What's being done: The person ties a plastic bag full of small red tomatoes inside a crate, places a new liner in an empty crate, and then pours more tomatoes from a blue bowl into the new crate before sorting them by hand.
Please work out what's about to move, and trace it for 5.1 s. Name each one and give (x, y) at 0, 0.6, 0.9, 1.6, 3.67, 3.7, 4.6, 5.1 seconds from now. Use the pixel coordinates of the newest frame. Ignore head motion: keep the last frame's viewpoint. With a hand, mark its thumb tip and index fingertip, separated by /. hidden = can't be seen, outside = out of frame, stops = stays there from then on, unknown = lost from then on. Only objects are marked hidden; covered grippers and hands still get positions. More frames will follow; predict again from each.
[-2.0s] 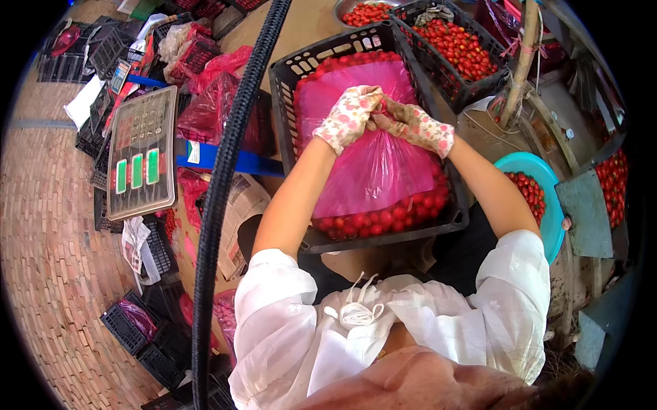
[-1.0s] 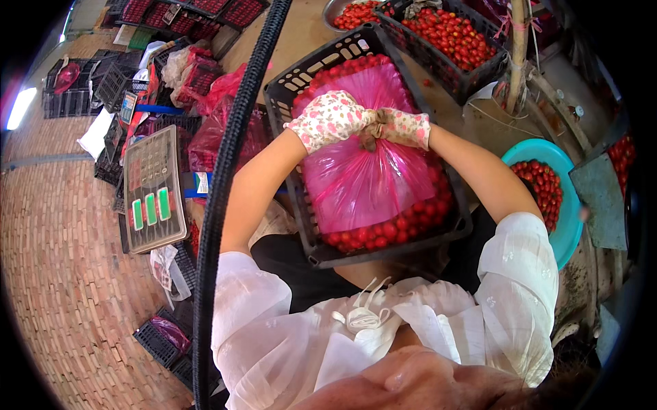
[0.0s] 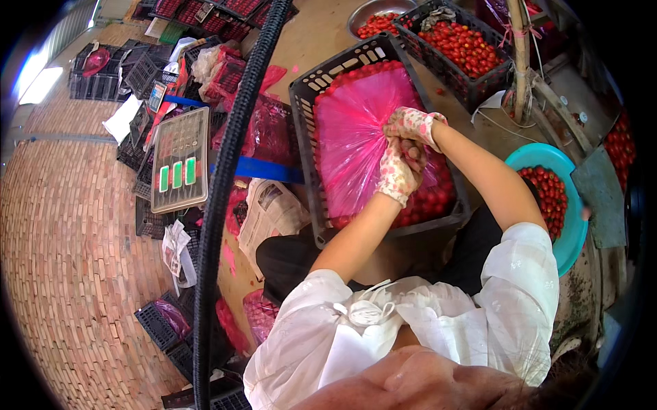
pink plastic bag of tomatoes: (372, 138) (377, 150) (377, 149) (382, 148) (378, 143) (377, 144) (379, 143) (372, 146)
left hand: (388, 131)/(402, 134) (396, 124)/(391, 116) (391, 117)/(391, 111) (385, 117)/(383, 116) (398, 136)/(383, 120) (401, 136)/(384, 120) (383, 140)/(377, 137) (375, 138)/(371, 130)
right hand: (394, 139)/(385, 131) (399, 108)/(398, 108) (405, 109)/(392, 100) (407, 79)/(404, 76) (395, 117)/(394, 106) (395, 117)/(393, 105) (383, 127)/(386, 117) (384, 147)/(390, 131)

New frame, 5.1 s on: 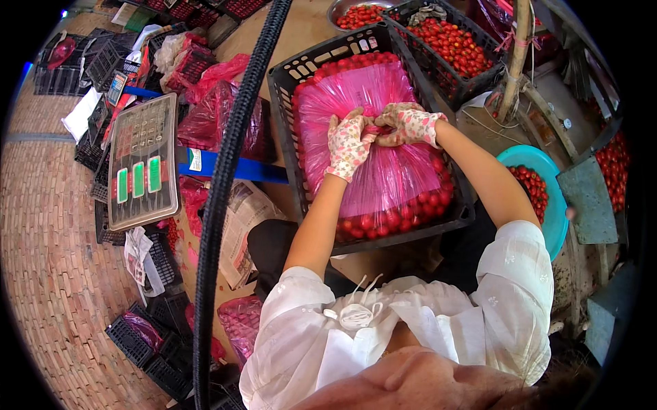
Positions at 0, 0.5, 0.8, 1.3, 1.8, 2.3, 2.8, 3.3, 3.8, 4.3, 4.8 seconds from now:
pink plastic bag of tomatoes: (370, 141) (374, 139) (379, 137) (374, 124) stops
black crate full of tomatoes: (370, 143) (370, 143) (370, 143) (370, 143) (372, 148) (372, 142) (377, 133) (377, 127) (386, 116) (367, 120) (366, 122)
left hand: (371, 132)/(367, 123) (378, 131)/(373, 111) (372, 122)/(372, 106) (358, 151)/(363, 136) (304, 187)/(283, 177) (314, 195)/(305, 181) (336, 193)/(323, 177) (341, 192)/(323, 174) (357, 191)/(334, 175) (310, 177)/(306, 160) (303, 179)/(288, 165)
right hand: (381, 142)/(385, 126) (384, 136)/(386, 123) (393, 101)/(394, 84) (463, 134)/(466, 119) (458, 170)/(466, 158) (465, 168)/(467, 156) (470, 130)/(471, 118) (474, 121)/(472, 113) (493, 125)/(495, 117) (451, 139)/(455, 129) (457, 137)/(454, 128)

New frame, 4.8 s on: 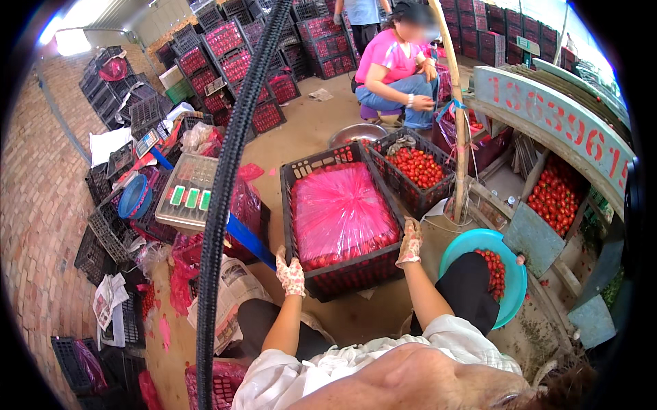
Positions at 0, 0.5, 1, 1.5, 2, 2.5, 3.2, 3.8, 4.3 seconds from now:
left hand: (292, 259)/(282, 247) (288, 252)/(286, 245) (318, 256)/(321, 245) (402, 271)/(413, 264) (461, 272)/(468, 269) (471, 270)/(469, 268) (471, 262)/(466, 260) (472, 259)/(468, 258) (477, 259)/(472, 258)
right hand: (408, 220)/(407, 216) (407, 218)/(403, 215) (419, 209)/(420, 207) (499, 308)/(501, 303) (488, 338)/(488, 327) (517, 273)/(523, 259) (510, 276)/(510, 266) (512, 271)/(515, 262) (508, 278)/(513, 265)

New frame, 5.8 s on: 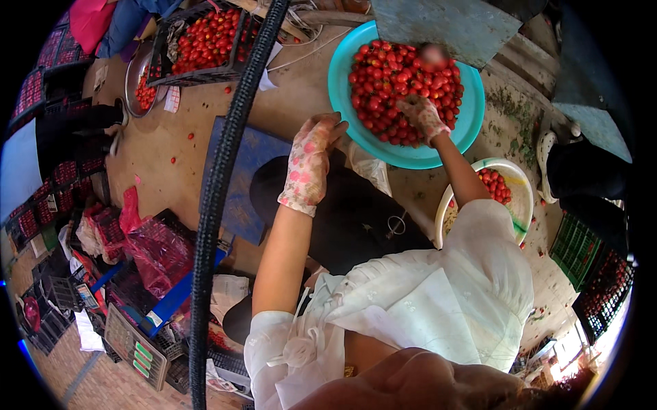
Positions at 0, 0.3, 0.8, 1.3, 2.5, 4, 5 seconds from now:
left hand: (329, 120)/(338, 115) (330, 117)/(342, 115) (323, 119)/(337, 118) (322, 125)/(336, 121) (386, 44)/(385, 42) (393, 33)/(386, 41) (318, 387)/(317, 392)
right hand: (398, 117)/(399, 106) (362, 81)/(360, 67) (374, 101)/(372, 90) (280, 24)/(268, 26) (460, 102)/(468, 88) (461, 55)/(457, 53) (203, 295)/(202, 291)

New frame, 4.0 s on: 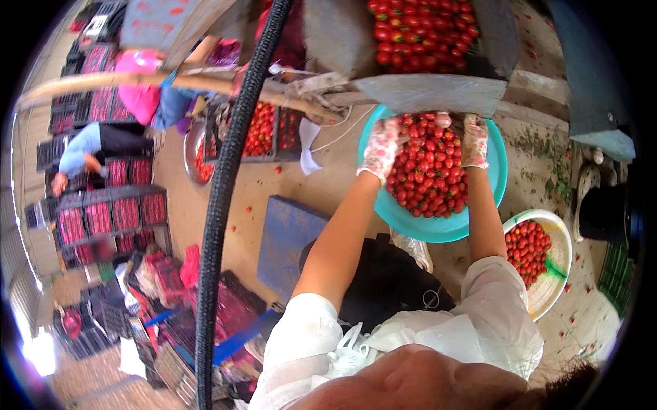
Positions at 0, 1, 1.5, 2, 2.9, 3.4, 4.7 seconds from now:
empty black crate: hidden (371, 403) (397, 385) (379, 400) outside outside (238, 261)
pink plastic liner: hidden (367, 404) (396, 385) (376, 402) outside outside (232, 279)
left hand: (395, 117)/(395, 121) outside outside outside outside outside (236, 341)/(236, 336)
right hand: (468, 112)/(465, 110) (251, 350)/(251, 346) (322, 394)/(319, 390) (343, 388)/(335, 382) outside unknown

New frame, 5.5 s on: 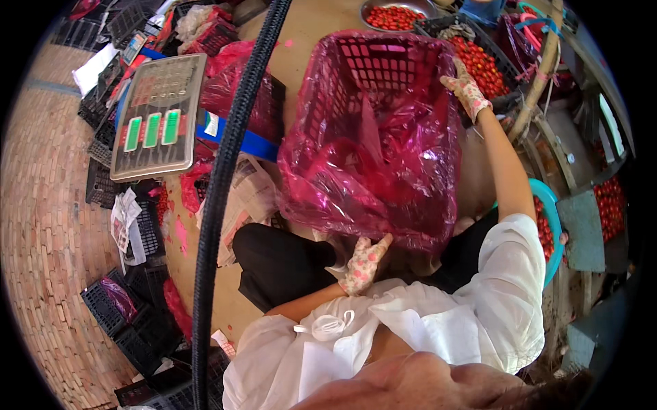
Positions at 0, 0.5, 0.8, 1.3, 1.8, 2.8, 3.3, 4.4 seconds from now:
empty black crate: (375, 138) (396, 127) (390, 128) stops
pink plastic liner: (375, 143) (398, 127) (398, 133) (389, 125) (382, 132) (398, 133) (391, 136) (384, 156)
left hand: (386, 241)/(386, 238) (401, 214)/(409, 203) (337, 217)/(325, 215) (314, 171)/(309, 177) (322, 221)/(314, 206) (329, 204)/(321, 194) (306, 108)/(296, 102) (308, 113)/(299, 111)
right hand: (440, 79)/(449, 61) (465, 93)/(454, 87) (495, 169)/(482, 150) (477, 190)/(476, 187) (456, 211)/(461, 205) (462, 196)/(462, 190) (448, 89)/(446, 83) (453, 112)/(455, 106)

